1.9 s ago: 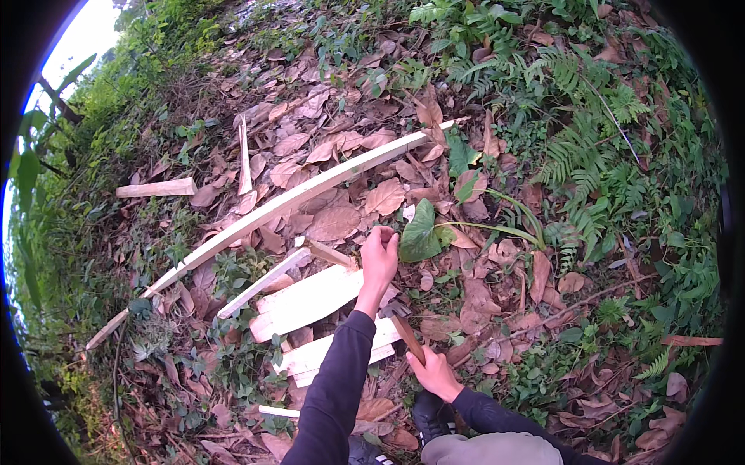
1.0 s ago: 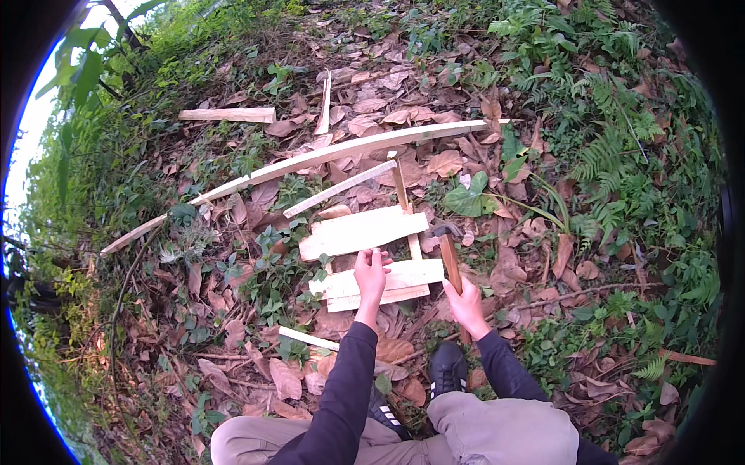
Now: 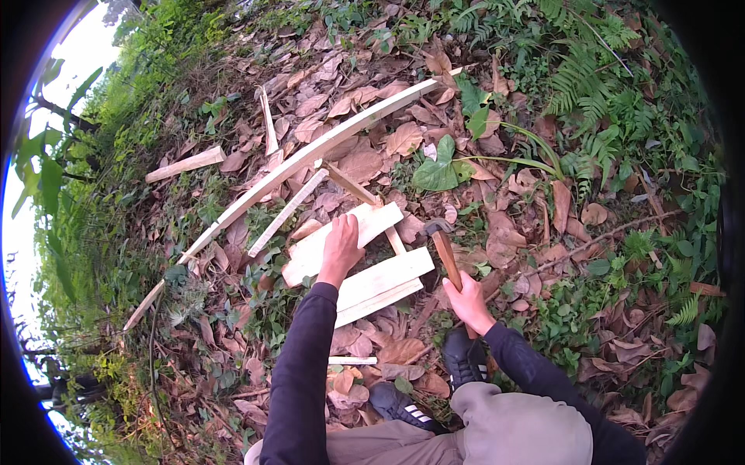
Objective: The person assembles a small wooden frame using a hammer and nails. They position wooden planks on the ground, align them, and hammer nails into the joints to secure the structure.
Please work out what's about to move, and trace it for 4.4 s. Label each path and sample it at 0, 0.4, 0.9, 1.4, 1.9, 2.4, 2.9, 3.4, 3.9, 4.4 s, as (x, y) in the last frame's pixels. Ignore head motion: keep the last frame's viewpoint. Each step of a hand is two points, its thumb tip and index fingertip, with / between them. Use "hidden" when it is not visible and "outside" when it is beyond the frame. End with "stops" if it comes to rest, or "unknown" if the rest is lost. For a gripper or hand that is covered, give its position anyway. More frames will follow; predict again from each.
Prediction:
claw hammer with wooden handle: (448, 259) (446, 258) (454, 254) (452, 256) (442, 259) (432, 259) stops
partly built wooden frame with slats: (343, 242) (338, 244) (341, 240) (339, 241) (336, 242) (337, 245) (337, 242) (333, 244) (332, 241) (327, 242)
left hand: (358, 250)/(351, 225) (361, 247)/(351, 229) (360, 268)/(344, 266) (241, 234)/(248, 234) (288, 238)/(300, 247) (337, 177)/(358, 177) (346, 179)/(351, 180) (357, 176)/(346, 176) (296, 221)/(309, 206) (275, 213)/(294, 213)

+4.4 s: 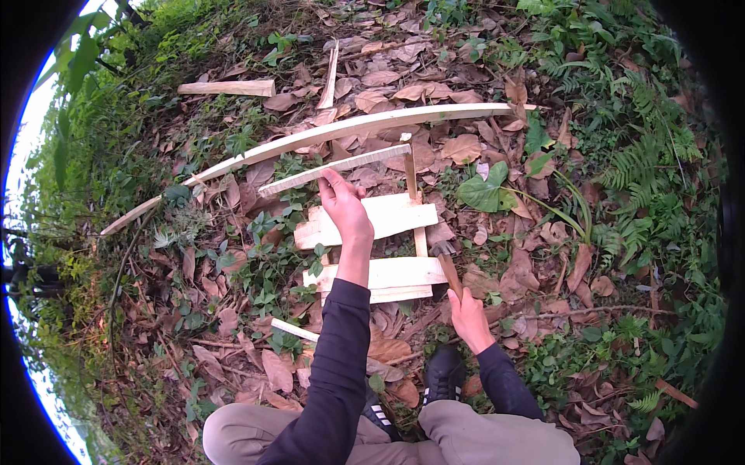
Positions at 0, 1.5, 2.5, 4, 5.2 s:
claw hammer with wooden handle: (451, 273) (440, 270) hidden (466, 263) (380, 278)
partly built wooden frame with slats: (365, 220) (352, 229) stops
left hand: (321, 169)/(340, 177) (401, 266)/(393, 268) (429, 285)/(425, 254) (176, 227)/(187, 229) (308, 317)/(304, 323)
right hand: (451, 292)/(460, 299) (441, 289)/(452, 290) (457, 286)/(460, 277) (459, 286)/(465, 288) (406, 288)/(402, 278)

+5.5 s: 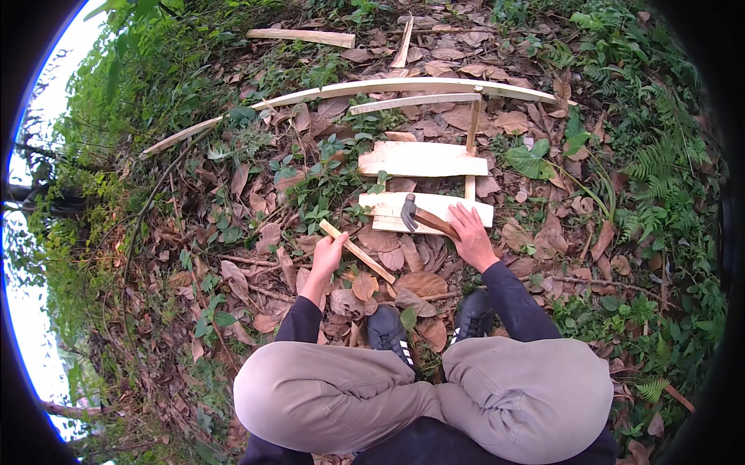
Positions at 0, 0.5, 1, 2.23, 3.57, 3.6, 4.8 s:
claw hammer with wooden handle: (433, 222) (432, 220) (430, 221) (419, 212) (497, 198) (496, 197) (464, 268)
partly built wooden frame with slats: (423, 160) (423, 160) (422, 162) (433, 159) (483, 183) (484, 183) (484, 190)
short thin wooden stick: (359, 252) (363, 254) (368, 252) (366, 253) (370, 263) (372, 263) (405, 236)
left hand: (344, 232)/(346, 243) (347, 223)/(354, 238) (355, 235)/(354, 238) (353, 238)/(350, 242) (354, 235)/(367, 248) (356, 235)/(368, 249) (379, 234)/(389, 232)
right hand: (454, 235)/(451, 223) (451, 235)/(450, 221) (444, 236)/(450, 219) (445, 236)/(448, 208) (549, 169)/(533, 172) (548, 166)/(533, 171) (468, 284)/(476, 280)

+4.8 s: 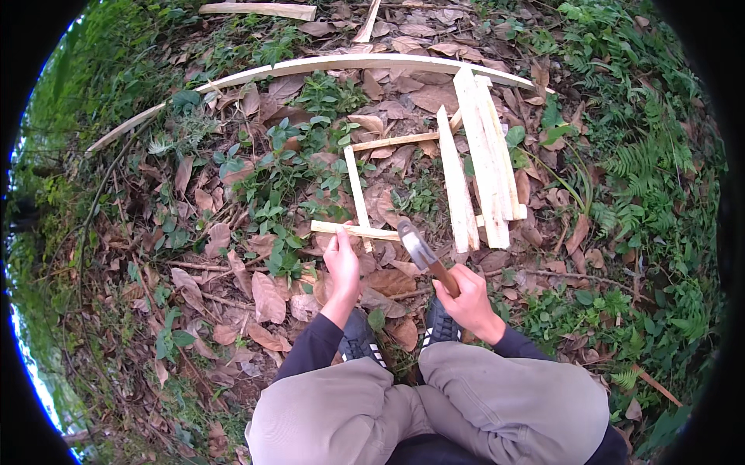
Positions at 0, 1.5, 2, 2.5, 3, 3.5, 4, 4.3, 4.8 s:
claw hammer with wooden handle: (435, 267) (401, 222) (401, 240) (532, 228) (520, 216) (550, 147) (513, 109) (528, 92) (495, 85)
partly built wooden frame with slats: (455, 180) (455, 180) (455, 180) (455, 180) (455, 176) (455, 177) (454, 177) (470, 151) (452, 148)
short thin wooden stick: (368, 232) (398, 239) (416, 233) (415, 232) (419, 230) (415, 231) (416, 231) (423, 210) (415, 200)
left hand: (338, 230)/(349, 226) (362, 241)/(354, 247) (363, 242)/(356, 246) (365, 240)/(362, 250) (370, 236)/(374, 245) (368, 238)/(367, 248) (371, 236)/(371, 243) (378, 219)/(381, 226) (369, 206)/(369, 219)
right hand: (441, 285)/(449, 281) (427, 242)/(424, 230) (430, 256)/(429, 245) (496, 221)/(509, 232) (501, 210)/(511, 222) (523, 162)/(531, 148) (499, 145)/(517, 150) (509, 130)/(529, 135) (488, 122)/(497, 114)

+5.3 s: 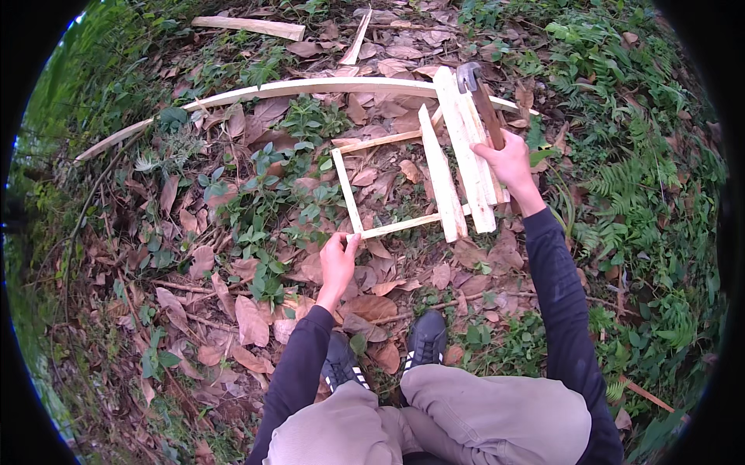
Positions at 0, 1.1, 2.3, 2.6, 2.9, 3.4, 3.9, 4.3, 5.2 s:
claw hammer with wooden handle: (485, 112) (387, 219) (380, 217) (380, 217) (383, 212) (383, 209) (383, 205) (383, 205) (383, 223)
short thin wooden stick: (403, 226) (396, 235) (385, 235) stops
left hand: (357, 234)/(349, 237) (366, 244)/(361, 232) (359, 254)/(358, 230) (359, 253)/(359, 229) (360, 250)/(358, 230) (358, 242)/(356, 229) stops
right hand: (473, 144)/(487, 146) (393, 237)/(402, 231) (388, 235)/(403, 229) (389, 236)/(404, 229) (388, 235)/(404, 228) (389, 235)/(403, 227) (389, 232)/(404, 223) (391, 232)/(405, 222) (399, 238)/(407, 227)

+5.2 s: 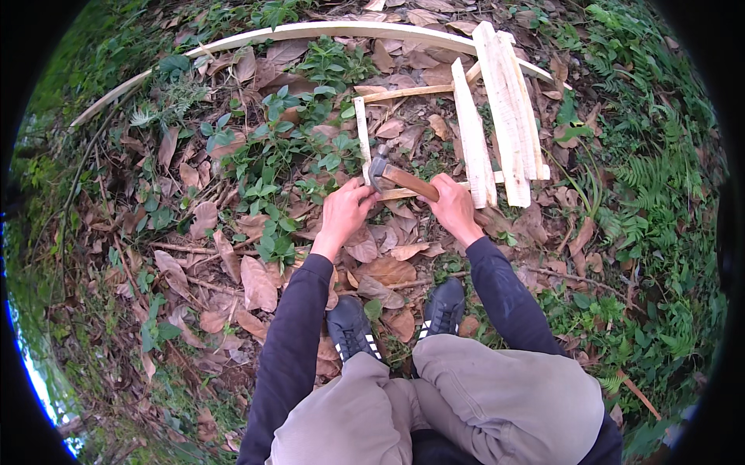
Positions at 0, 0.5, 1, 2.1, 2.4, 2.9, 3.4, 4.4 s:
claw hammer with wooden handle: (406, 180) (408, 171) (412, 168) (390, 165) stops
right hand: (423, 198)/(433, 187) (419, 191)/(431, 182) (420, 191)/(434, 182) (400, 192)/(417, 181) stops

